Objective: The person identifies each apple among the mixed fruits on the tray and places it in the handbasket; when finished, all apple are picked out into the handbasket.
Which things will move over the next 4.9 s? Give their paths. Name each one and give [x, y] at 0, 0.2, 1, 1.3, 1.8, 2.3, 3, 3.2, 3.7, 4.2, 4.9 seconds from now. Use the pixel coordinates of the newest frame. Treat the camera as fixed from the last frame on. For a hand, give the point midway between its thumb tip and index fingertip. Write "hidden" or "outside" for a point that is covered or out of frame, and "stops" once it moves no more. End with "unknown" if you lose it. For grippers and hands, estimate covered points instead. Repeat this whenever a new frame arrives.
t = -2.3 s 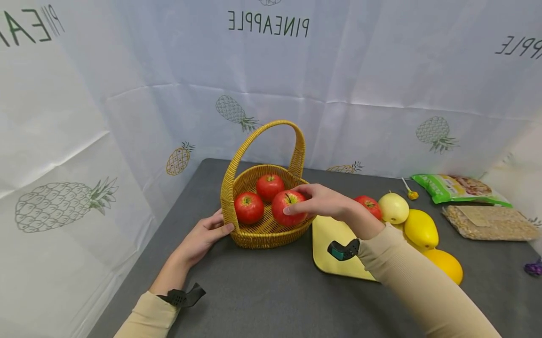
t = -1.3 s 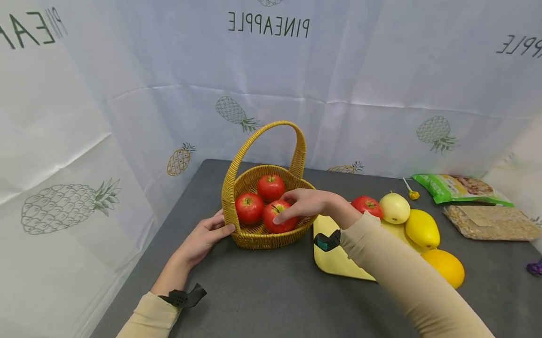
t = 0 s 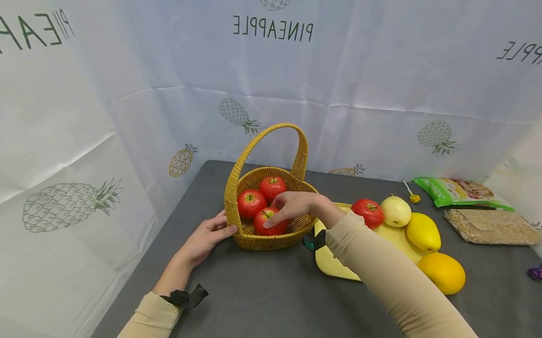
right hand: [269, 221] [268, 222] [277, 218] [288, 212] [305, 215] [331, 208] [370, 199] [376, 200] [373, 203] [368, 204] [364, 206]

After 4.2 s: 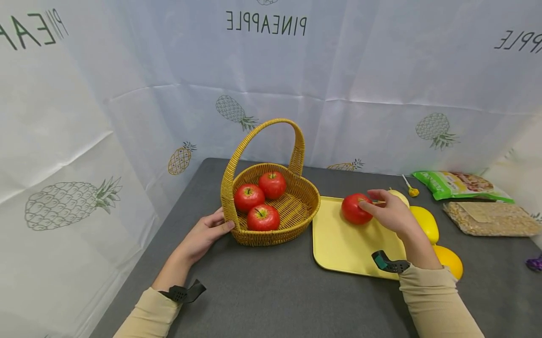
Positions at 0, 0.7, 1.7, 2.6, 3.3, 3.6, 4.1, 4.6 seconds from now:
red apple: [357, 208] [356, 208] [351, 211] [343, 206] [339, 200] [334, 197] [324, 192] [313, 194]
right hand: [365, 198] [361, 200] [353, 205] [346, 200] [344, 194] [338, 193] [327, 188] [316, 191]

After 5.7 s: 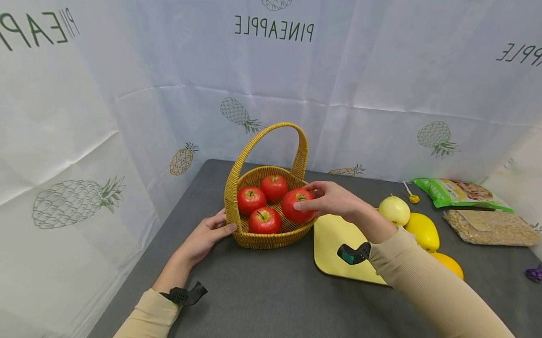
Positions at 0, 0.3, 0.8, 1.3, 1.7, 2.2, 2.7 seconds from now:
red apple: [298, 206] [295, 209] [294, 211] [293, 213] stops
right hand: [300, 199] [294, 203] [291, 205] stops

